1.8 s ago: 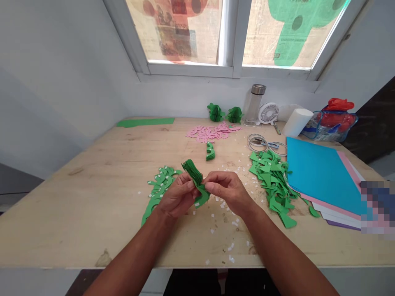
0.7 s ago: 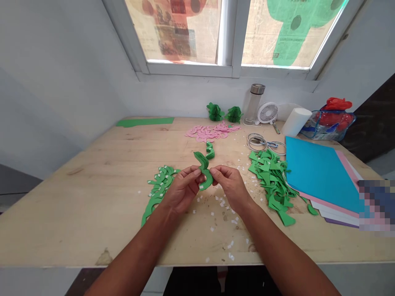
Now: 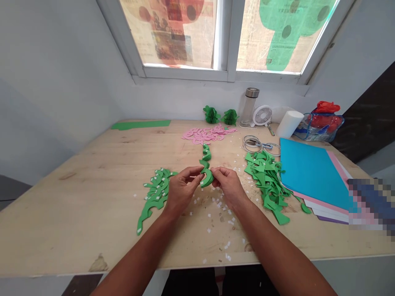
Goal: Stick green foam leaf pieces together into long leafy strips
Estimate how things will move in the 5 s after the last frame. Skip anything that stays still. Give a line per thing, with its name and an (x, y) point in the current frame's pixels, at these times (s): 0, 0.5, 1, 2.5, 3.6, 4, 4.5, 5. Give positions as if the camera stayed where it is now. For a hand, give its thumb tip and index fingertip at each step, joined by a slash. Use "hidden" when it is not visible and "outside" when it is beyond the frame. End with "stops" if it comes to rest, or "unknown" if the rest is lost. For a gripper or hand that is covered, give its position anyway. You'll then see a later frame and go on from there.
left hand: (206, 177)/(204, 169) (206, 174)/(206, 169) (204, 174)/(205, 169) (203, 175)/(203, 168) (204, 174)/(203, 166) (204, 176)/(204, 171) (209, 181)/(210, 175) (203, 176)/(203, 173)

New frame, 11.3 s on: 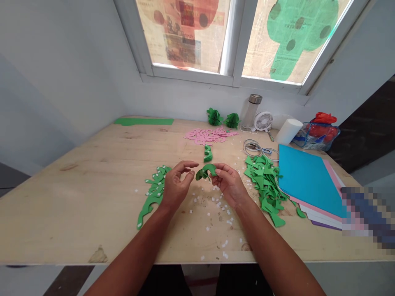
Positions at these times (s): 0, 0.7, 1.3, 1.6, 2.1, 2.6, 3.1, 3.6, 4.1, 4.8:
left hand: (194, 172)/(198, 166) (198, 171)/(202, 166) (205, 181)/(204, 167) (208, 181)/(205, 168) (204, 177)/(202, 171) (204, 177)/(204, 172) (206, 181)/(209, 176) (207, 182)/(211, 176) (199, 179)/(206, 167) (205, 175)/(208, 175)
right hand: (215, 172)/(214, 167) (218, 172)/(215, 166) (221, 169)/(218, 164) (221, 169)/(218, 164) (220, 170)/(216, 165) (222, 166)/(216, 165) (218, 171)/(216, 164) (215, 173)/(212, 168) (219, 170)/(215, 162) (211, 176)/(206, 168)

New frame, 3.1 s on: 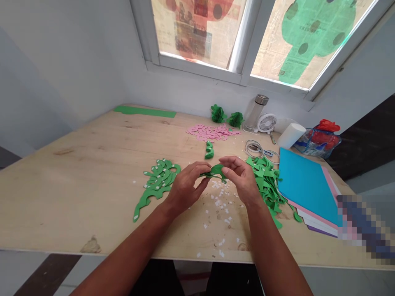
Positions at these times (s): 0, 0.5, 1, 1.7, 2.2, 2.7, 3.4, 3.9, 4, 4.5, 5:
stack of curved green foam leaf pieces: (215, 170) (215, 172) (217, 167) (209, 166) stops
left hand: (208, 178)/(212, 173) (209, 179)/(213, 174) (202, 176)/(210, 165) (208, 172)/(210, 172) (207, 171)/(209, 173) stops
right hand: (222, 170)/(220, 163) (218, 172)/(215, 166) (222, 169)/(219, 161) (214, 174)/(210, 165) (214, 173)/(213, 163) (212, 173)/(210, 164) (212, 173)/(210, 164) (211, 173)/(209, 165) (211, 173)/(209, 165) (210, 173)/(208, 165) (213, 171)/(214, 161)

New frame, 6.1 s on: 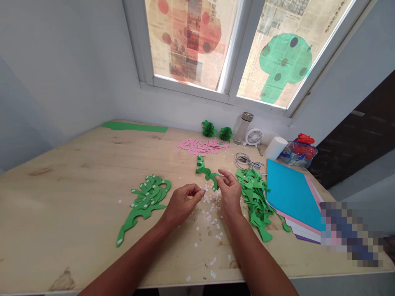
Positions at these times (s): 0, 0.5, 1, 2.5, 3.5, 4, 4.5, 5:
stack of curved green foam leaf pieces: (209, 174) (205, 177) (202, 179) (199, 181) stops
left hand: (204, 192)/(203, 200) (202, 188)/(200, 185) (201, 188)/(198, 185) stops
right hand: (216, 177)/(218, 171) (213, 179)/(215, 174) (210, 181)/(211, 178) (207, 183)/(208, 179) (207, 182)/(208, 179) (206, 183)/(208, 180) (207, 183)/(207, 179) (208, 180)/(206, 179)

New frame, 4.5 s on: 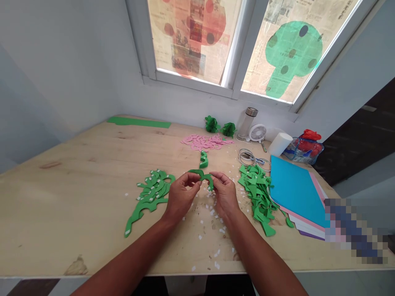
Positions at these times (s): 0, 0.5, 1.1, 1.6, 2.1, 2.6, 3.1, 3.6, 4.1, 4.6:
left hand: (203, 182)/(201, 181) (202, 182)/(200, 181) (202, 182)/(200, 182) (202, 177)/(200, 173) (197, 176)/(195, 176) (195, 175)/(193, 175) (202, 180)/(198, 176) (203, 181)/(200, 178) stops
right hand: (210, 178)/(211, 174) (212, 175)/(210, 174) (210, 177)/(211, 174) (210, 177)/(211, 174) (205, 180)/(206, 176) (205, 180)/(206, 176) (207, 179)/(208, 175) (206, 181)/(206, 178) (203, 183)/(204, 183) (207, 182)/(208, 183)

